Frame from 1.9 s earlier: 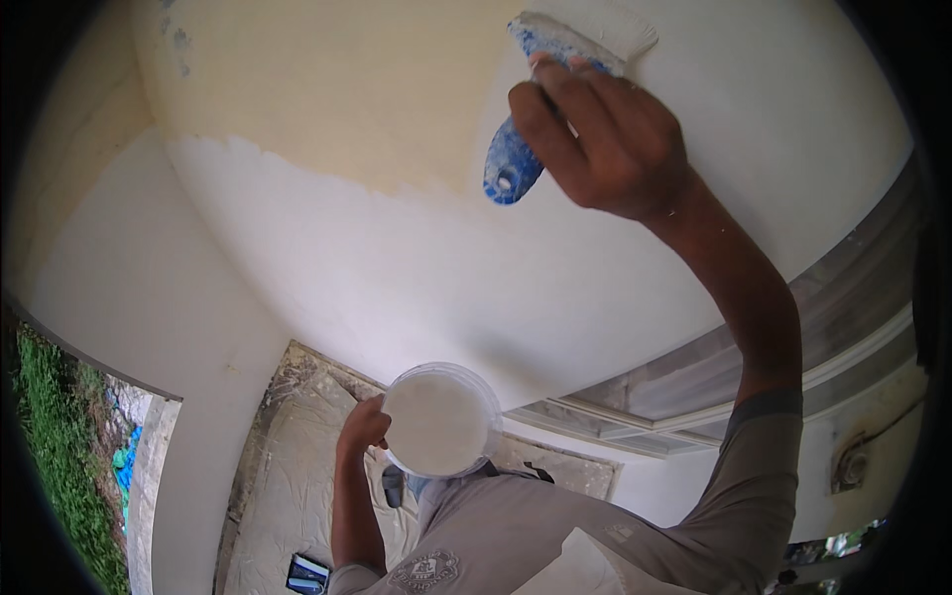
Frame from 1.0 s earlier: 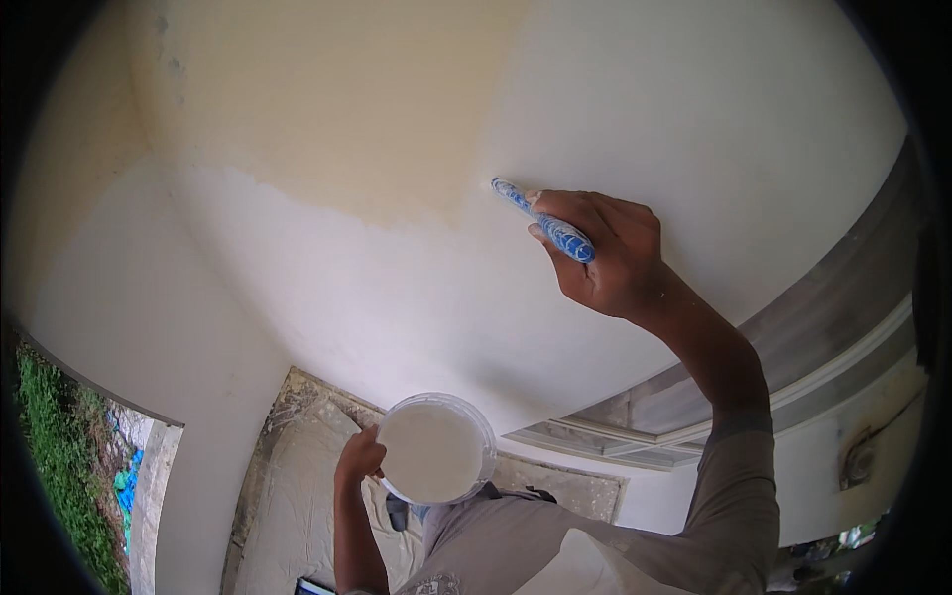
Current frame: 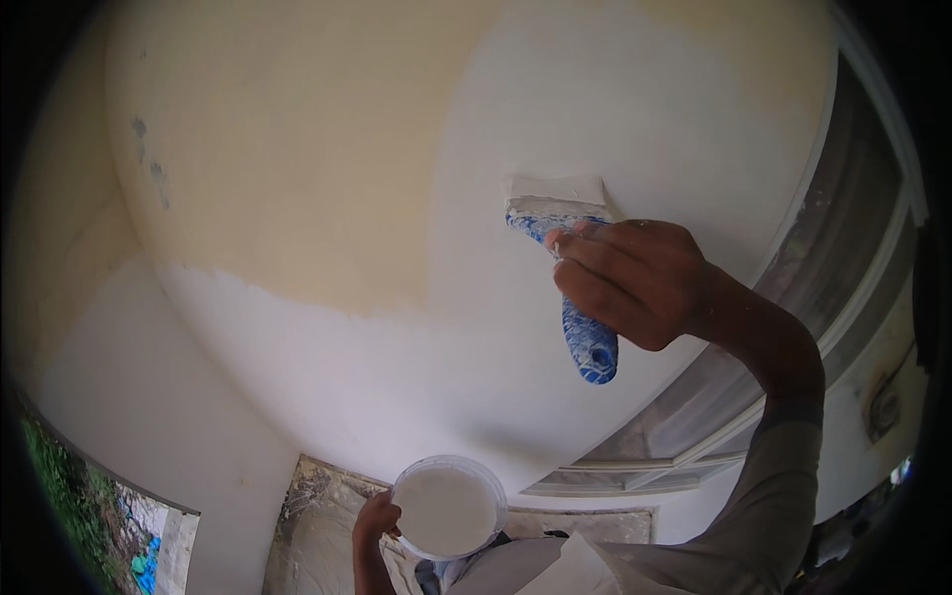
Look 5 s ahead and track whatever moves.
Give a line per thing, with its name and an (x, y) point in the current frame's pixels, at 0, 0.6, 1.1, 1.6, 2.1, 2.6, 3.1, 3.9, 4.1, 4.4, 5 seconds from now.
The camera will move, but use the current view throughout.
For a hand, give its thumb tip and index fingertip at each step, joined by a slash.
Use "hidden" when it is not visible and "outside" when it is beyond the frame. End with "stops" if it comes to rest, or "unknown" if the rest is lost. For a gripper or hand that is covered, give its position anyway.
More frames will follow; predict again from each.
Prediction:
blue-handled paintbrush: (573, 253) (651, 40) (489, 412) (517, 438) (478, 492) (480, 490) (475, 489) (476, 490) (477, 493) (477, 492) (488, 484)
right hand: (568, 262)/(569, 253) (642, 65)/(640, 33) (479, 438)/(481, 431) (520, 436)/(523, 432) (484, 481)/(486, 480) (488, 476)/(488, 477) (485, 472)/(484, 474) (485, 476)/(483, 479) (487, 477)/(482, 480) (488, 475)/(483, 478) (500, 487)/(495, 479)

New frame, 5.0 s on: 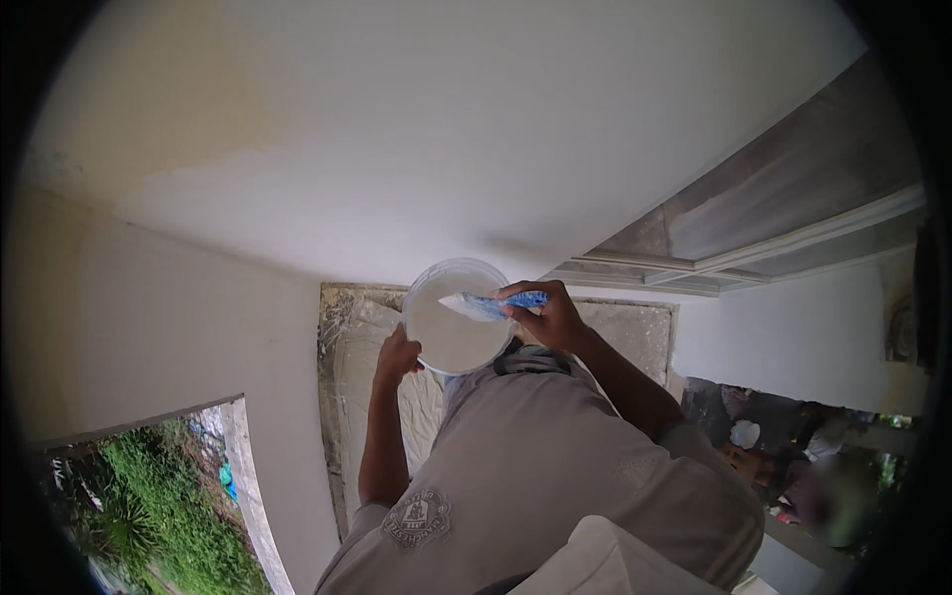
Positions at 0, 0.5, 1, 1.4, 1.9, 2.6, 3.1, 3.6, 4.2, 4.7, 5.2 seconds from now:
blue-handled paintbrush: (491, 305) (476, 313) (462, 317) (460, 317) (493, 304) (554, 294) (725, 152) (666, 169) (610, 201) (707, 202) (837, 179)
clear plastic paint bucket: (460, 317) (476, 318) (476, 321) (477, 322) (471, 319) (490, 301) (503, 303) (496, 307) stops
left hand: (416, 348)/(416, 329) (429, 344)/(428, 323) (429, 351)/(428, 331) (428, 351)/(428, 330) (422, 347)/(423, 326) (437, 329)/(446, 313) (449, 324)/(458, 308) (441, 329)/(449, 308) (441, 329)/(449, 309) (438, 332)/(446, 312) (435, 330)/(443, 313)
right hand: (506, 308)/(499, 297) (483, 315)/(478, 308) (466, 318)/(460, 312) (464, 320)/(459, 313) (502, 304)/(500, 296) (568, 319)/(570, 298) (728, 197)/(740, 172) (681, 200)/(685, 175) (614, 240)/(619, 223) (716, 252)/(725, 234) (814, 219)/(835, 195)

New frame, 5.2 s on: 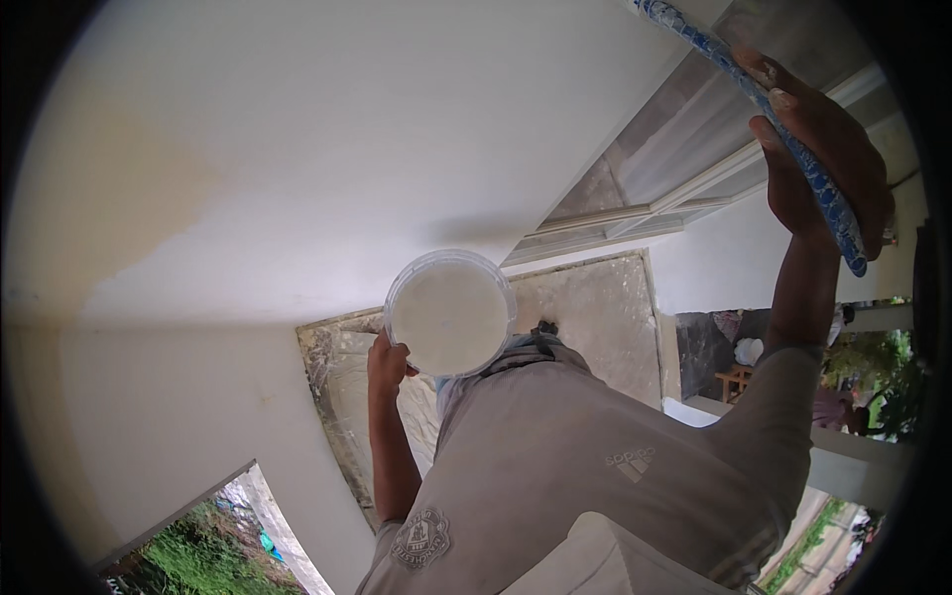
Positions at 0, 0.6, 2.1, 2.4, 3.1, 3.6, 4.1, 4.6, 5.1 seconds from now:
blue-handled paintbrush: (748, 86) (706, 116) (730, 132) (653, 131) (642, 136) (683, 145) (607, 99) (511, 180) (619, 19)
right hand: (735, 137)/(750, 105) (715, 148)/(725, 124) (747, 163)/(763, 141) (671, 161)/(676, 136) (656, 168)/(660, 140) (699, 177)/(713, 154) (629, 135)/(626, 97) (543, 207)/(523, 181) (631, 51)/outside

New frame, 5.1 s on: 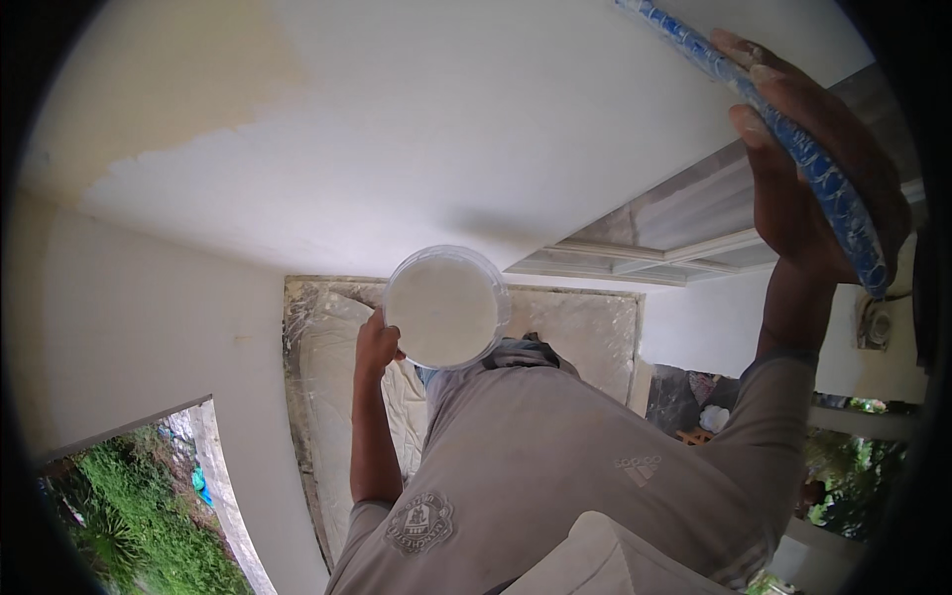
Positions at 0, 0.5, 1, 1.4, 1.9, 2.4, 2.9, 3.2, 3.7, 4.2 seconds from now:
blue-handled paintbrush: (744, 86) (691, 48) (539, 141) (665, 81) (778, 52) (602, 108) (530, 164) (528, 73) (415, 157) outside
right hand: (740, 116)/(758, 74) (680, 75)/(690, 19) (564, 173)/(545, 143) (685, 122)/(689, 74) (789, 83)/(801, 45) (625, 139)/(620, 104) (559, 186)/(548, 162) (555, 97)/(541, 59) (456, 165)/(418, 152) outside

